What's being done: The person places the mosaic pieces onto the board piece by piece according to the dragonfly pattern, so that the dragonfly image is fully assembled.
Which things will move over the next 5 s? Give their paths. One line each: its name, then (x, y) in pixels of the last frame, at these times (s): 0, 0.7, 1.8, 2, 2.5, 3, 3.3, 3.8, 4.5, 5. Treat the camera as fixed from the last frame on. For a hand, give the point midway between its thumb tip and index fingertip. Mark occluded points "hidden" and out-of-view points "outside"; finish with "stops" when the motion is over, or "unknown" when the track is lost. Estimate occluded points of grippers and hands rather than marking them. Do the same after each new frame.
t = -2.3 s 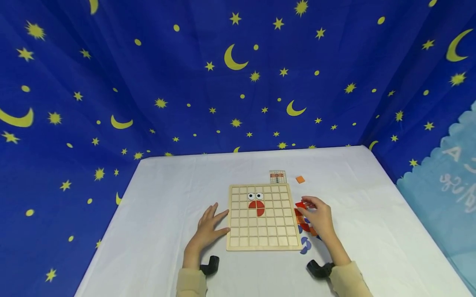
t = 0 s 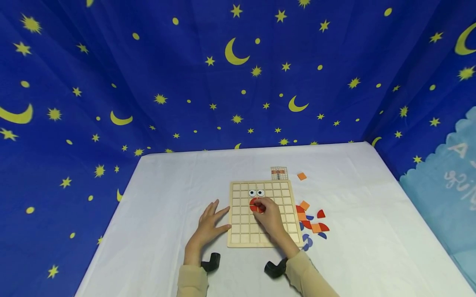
orange square piece: hidden hidden (305, 204) (305, 204) (299, 201) (285, 199) (276, 199) (269, 201) stops
right hand: (252, 208) (294, 200) (305, 204) (305, 203) (298, 200) (284, 198) (275, 198) (268, 199) (268, 199) (283, 185)

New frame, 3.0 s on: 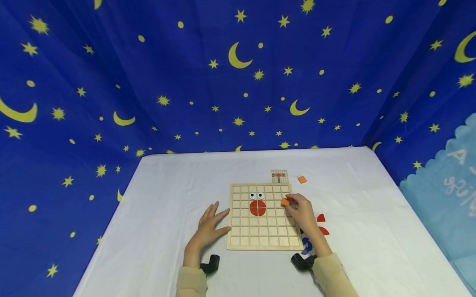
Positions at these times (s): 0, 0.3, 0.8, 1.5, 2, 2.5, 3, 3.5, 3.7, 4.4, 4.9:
orange square piece: (286, 202) (276, 202) (270, 203) stops
orange square piece: (302, 179) (302, 179) (302, 179) (302, 179) (302, 179) (302, 179) (301, 179) (301, 179) (300, 179) (279, 196) (271, 208)
right hand: (284, 201) (275, 200) (268, 202) (269, 201) (284, 187) (299, 181) (301, 180) (301, 179) (301, 179) (279, 194) (271, 207)

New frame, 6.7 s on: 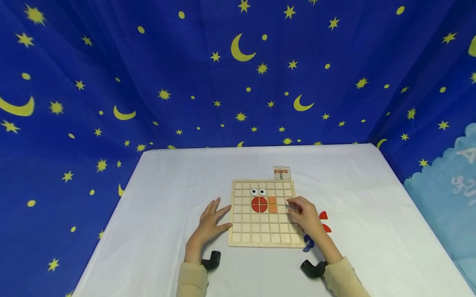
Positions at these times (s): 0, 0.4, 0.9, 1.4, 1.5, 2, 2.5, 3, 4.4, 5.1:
orange square piece: hidden hidden (303, 217) (304, 216) (303, 217) (304, 214) (304, 213) (291, 210) (247, 201) (246, 200)
right hand: (286, 205) (296, 210) (300, 213) (302, 215) (301, 216) (303, 215) (304, 214) (290, 212) (246, 201) (245, 201)

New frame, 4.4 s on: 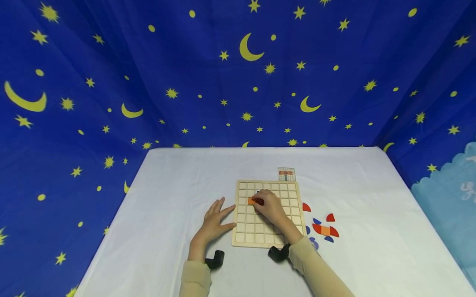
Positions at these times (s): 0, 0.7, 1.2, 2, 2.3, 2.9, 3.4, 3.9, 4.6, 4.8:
orange square piece: (325, 230) (325, 230) (325, 230) hidden hidden (326, 230) (320, 228) (298, 219) (270, 209) (263, 208)
right hand: (251, 201) (249, 201) (269, 200) (311, 216) (316, 221) (325, 229) (318, 228) (296, 220) (268, 210) (260, 209)

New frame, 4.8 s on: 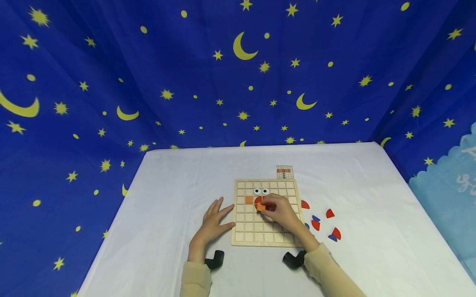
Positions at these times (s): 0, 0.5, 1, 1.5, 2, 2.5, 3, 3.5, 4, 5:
orange square piece: (261, 207) (251, 207) stops
red quarter-circle piece: (305, 205) (305, 205) (305, 205) (305, 205) (305, 205) (305, 205) (305, 203) (305, 200) (289, 201) (284, 200)
right hand: (258, 208) (247, 207) (246, 207) (253, 204) (287, 198) (304, 201) (300, 202) (299, 198) (284, 200) (283, 199)

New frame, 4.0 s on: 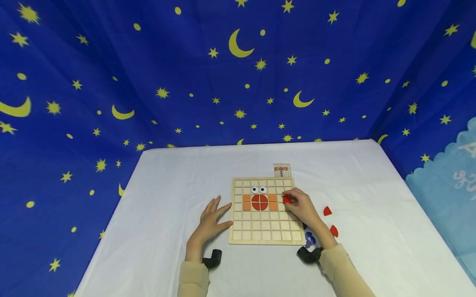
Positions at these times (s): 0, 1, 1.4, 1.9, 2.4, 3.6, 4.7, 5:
red quarter-circle piece: (327, 211) (327, 211) (327, 211) (327, 211) (326, 211) (320, 210) (289, 203) (284, 205)
right hand: (281, 198) (281, 197) (298, 198) (321, 204) (324, 209) (316, 208) (284, 202) (279, 204)

